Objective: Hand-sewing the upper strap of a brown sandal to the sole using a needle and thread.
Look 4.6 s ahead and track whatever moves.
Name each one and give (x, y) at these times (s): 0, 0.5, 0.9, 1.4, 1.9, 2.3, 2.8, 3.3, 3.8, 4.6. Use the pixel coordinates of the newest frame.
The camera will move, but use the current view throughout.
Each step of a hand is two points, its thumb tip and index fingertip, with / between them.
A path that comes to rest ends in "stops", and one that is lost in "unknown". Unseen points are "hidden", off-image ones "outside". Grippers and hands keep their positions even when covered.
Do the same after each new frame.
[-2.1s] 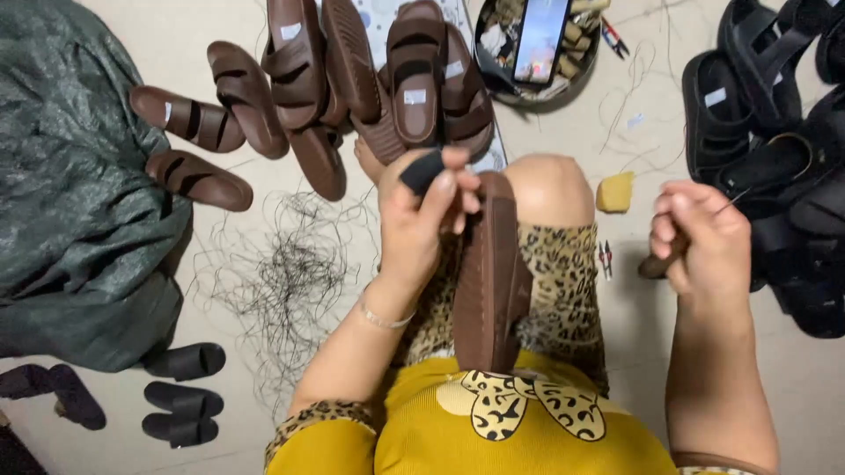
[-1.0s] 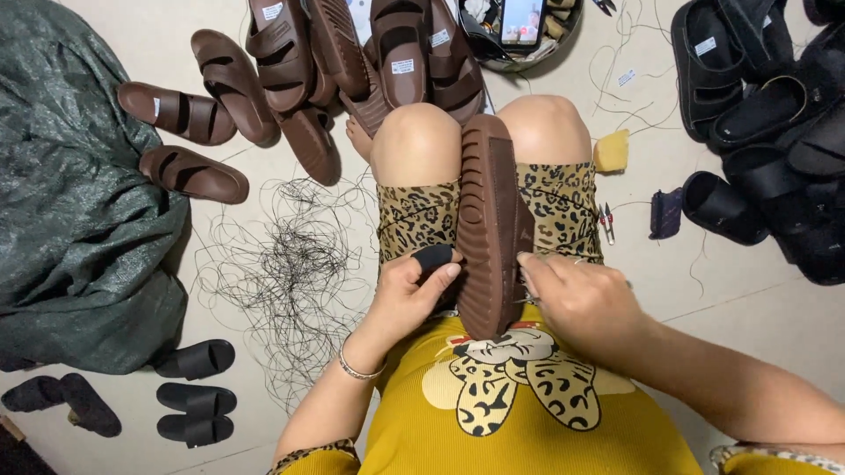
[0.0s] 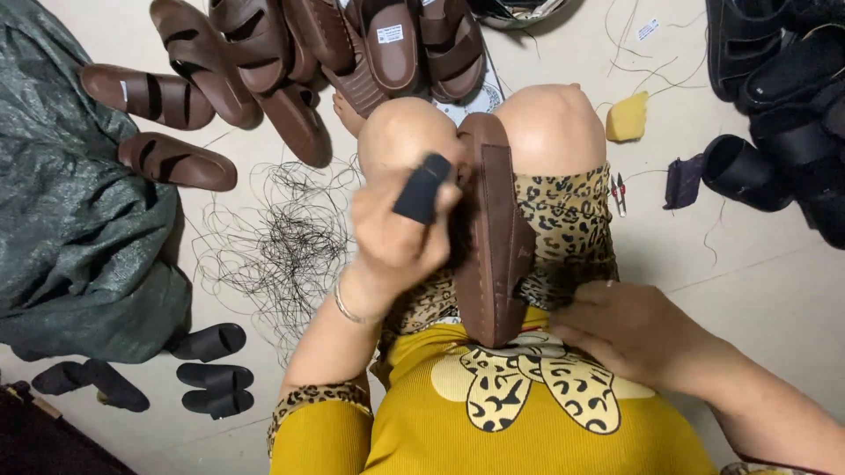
sewing awl with hooked needle: (611, 249) (650, 222) (555, 265) (546, 273) (516, 266) (540, 268) (646, 223) (775, 167) (596, 276) hidden
sewing thread: (589, 232) (679, 173) (520, 252) (520, 252) (461, 268) (488, 282) (524, 302) (484, 286) (451, 273) (514, 264)
left hand: (443, 189)/(428, 172) (289, 127)/(304, 143) (484, 304)/(467, 194) (491, 305)/(469, 202) (469, 285)/(457, 251) (477, 287)/(478, 279) (428, 269)/(418, 232) (447, 307)/(394, 318) (422, 282)/(418, 262) (305, 233)/(308, 221)
right hand: (559, 334)/(549, 327) (627, 200)/(618, 184) (556, 295)/(518, 265) (580, 306)/(513, 268) (510, 276)/(498, 246) (563, 280)/(551, 261) (561, 324)/(567, 331) (695, 161)/(713, 179) (548, 280)/(547, 286) (575, 242)/(573, 246)

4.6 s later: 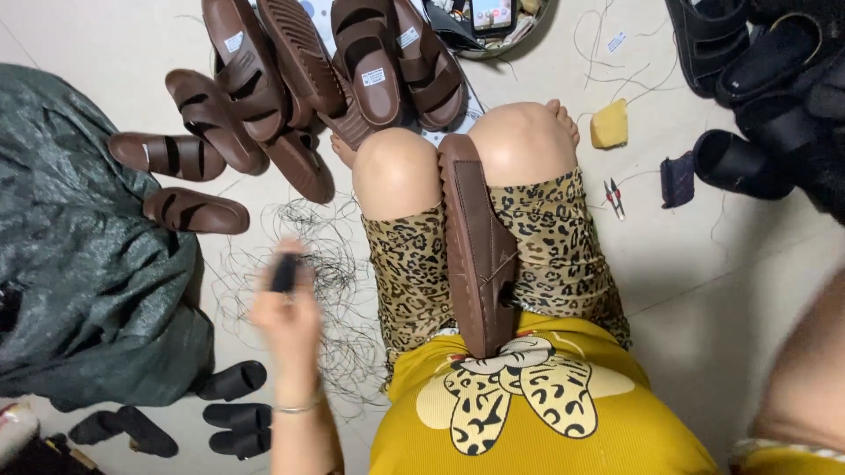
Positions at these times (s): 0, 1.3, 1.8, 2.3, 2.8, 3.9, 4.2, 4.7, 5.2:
sewing awl with hooked needle: hidden (545, 258) (538, 263) (511, 260) (533, 266) hidden hidden hidden hidden
sewing thread: (499, 268) (489, 259) (503, 240) (452, 276) hidden hidden hidden (510, 265) hidden
left hand: (306, 260)/(308, 248) (379, 265)/(356, 229) (481, 306)/(444, 205) (448, 287)/(433, 257) (452, 288)/(447, 259) (328, 258)/(321, 239) (469, 352)/(451, 335) (466, 334)/(440, 360) (450, 291)/(428, 218)
right hand: (556, 241)/(555, 246) (555, 281)/(515, 249) (565, 293)/(504, 258) (496, 265)/(489, 241) (570, 272)/(538, 239) (696, 141)/(685, 140) (543, 284)/(551, 276) (547, 221)/(547, 253) (551, 280)/(502, 253)

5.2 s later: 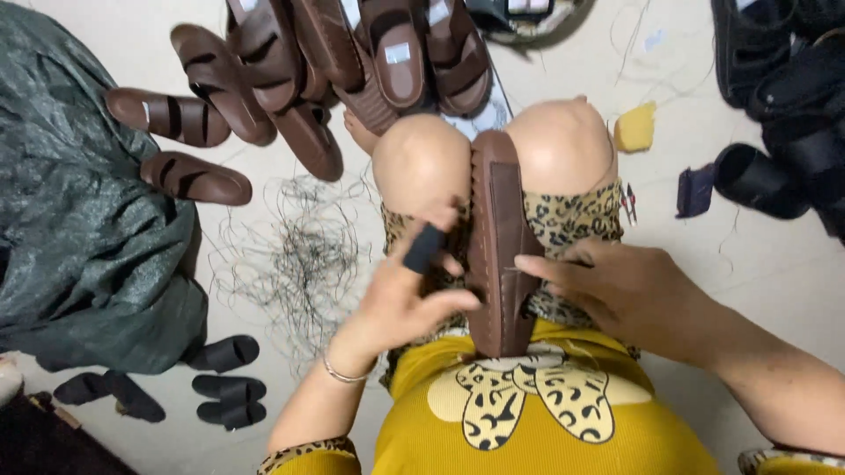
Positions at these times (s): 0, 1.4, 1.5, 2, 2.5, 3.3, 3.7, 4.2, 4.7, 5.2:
sewing awl with hooked needle: hidden (633, 255) (654, 260) (571, 263) hidden hidden hidden (566, 255) (533, 253) hidden
sewing thread: hidden (532, 249) (532, 249) (532, 265) (526, 245) (533, 269) (515, 266) (494, 263) (473, 259) (527, 251)
left hand: (470, 298)/(454, 219) (451, 268)/(442, 239) (438, 262)/(432, 232) (426, 259)/(421, 233) (350, 244)/(350, 220) (492, 303)/(472, 332) (377, 242)/(362, 211) (496, 300)/(477, 197) (481, 285)/(460, 234) (469, 266)/(465, 236)
right hand: (569, 291)/(522, 260) (645, 277)/(599, 229) (643, 268)/(609, 226) (579, 257)/(552, 243) unknown

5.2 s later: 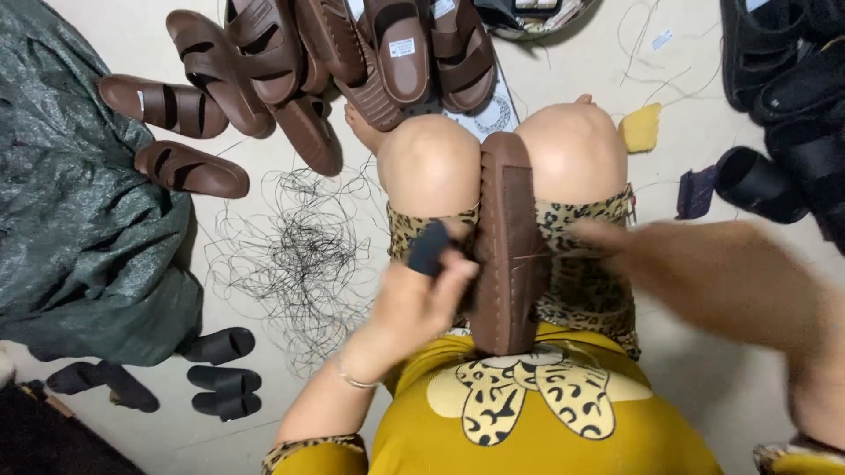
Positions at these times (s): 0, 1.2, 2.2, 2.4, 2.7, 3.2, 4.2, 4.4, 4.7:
sewing awl with hooked needle: hidden (563, 268) (670, 216) (697, 203) (741, 182) (573, 261) (536, 251) (652, 256) (598, 281)
sewing thread: (531, 256) (525, 269) (542, 244) (546, 238) (812, 97) hidden hidden (555, 258) (535, 236)
left hand: (472, 271)/(468, 240) (466, 276)/(468, 251) (487, 279)/(434, 281) (487, 299)/(449, 324) (413, 291)/(428, 283) (499, 300)/(484, 196) (491, 262)/(499, 236) (464, 250)/(458, 208) (451, 245)/(435, 197)
right hand: (620, 276)/(579, 230) (555, 244)/(553, 244) (565, 286)/(539, 288) (582, 239)/(570, 281) (698, 155)/(708, 124) (574, 291)/(527, 257) (553, 267)/(534, 232) (652, 259)/(616, 217) (560, 303)/(562, 316)

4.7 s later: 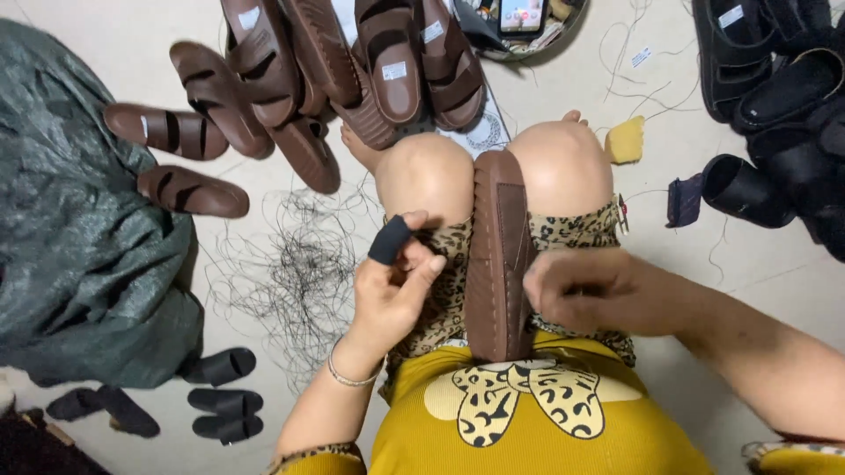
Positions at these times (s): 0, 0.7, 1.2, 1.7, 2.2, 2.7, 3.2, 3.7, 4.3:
sewing awl with hooked needle: (581, 289) (764, 172) (565, 292) (559, 281) (554, 271) (573, 301) (579, 286) (580, 281) (521, 272)
sewing thread: (520, 248) hidden hidden (537, 268) (525, 276) (514, 284) (502, 292) (502, 292) hidden
left hand: (442, 259)/(425, 214) (350, 244)/(344, 225) (485, 353)/(458, 328) (472, 312)/(457, 334) (512, 387)/(471, 290) (496, 349)/(480, 318) (478, 309)/(450, 255) (520, 297)/(497, 223) (507, 304)/(488, 217)
right hand: (546, 311)/(549, 323) (729, 169)/(729, 154) (550, 296)/(544, 277) (591, 209)/(589, 263) (519, 280)/(524, 242) (541, 287)/(548, 261) (578, 306)/(549, 283) (587, 293)/(545, 273) (519, 283)/(515, 256)

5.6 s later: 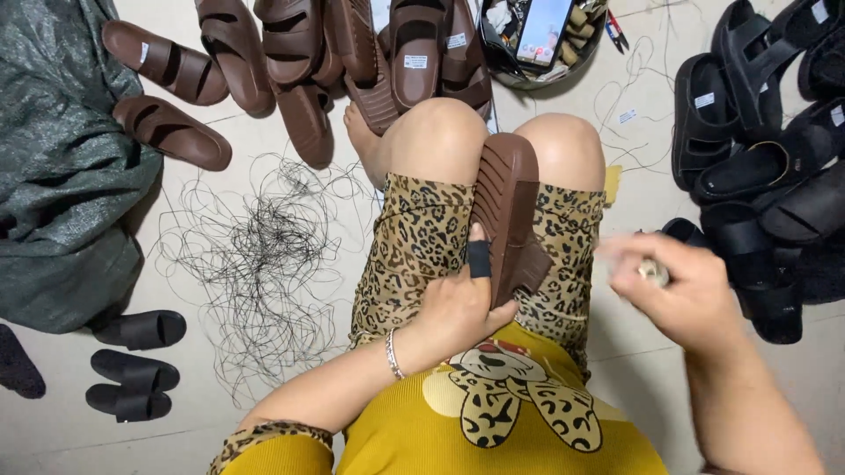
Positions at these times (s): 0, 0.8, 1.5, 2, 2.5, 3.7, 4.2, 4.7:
sewing awl with hooked needle: (651, 272) (568, 246) (580, 282) hidden hidden (553, 228) (555, 234) (536, 218)
sewing thread: hidden (531, 226) (529, 237) (514, 223) hidden hidden hidden (475, 206)
left hand: (520, 306)/(477, 227) (492, 317)/(461, 306) (512, 316)/(470, 312) (504, 308)/(464, 275) (485, 123)/(496, 91) (494, 247)/(498, 137) (499, 245)/(500, 144) (467, 208)/(462, 191)
right hand: (595, 289)/(589, 261) (530, 227)/(530, 226) (546, 275)/(536, 286) (617, 167)/(616, 166) (555, 268)/(542, 261) (556, 249)/(521, 215) (555, 265)/(521, 221) (521, 225)/(525, 194)

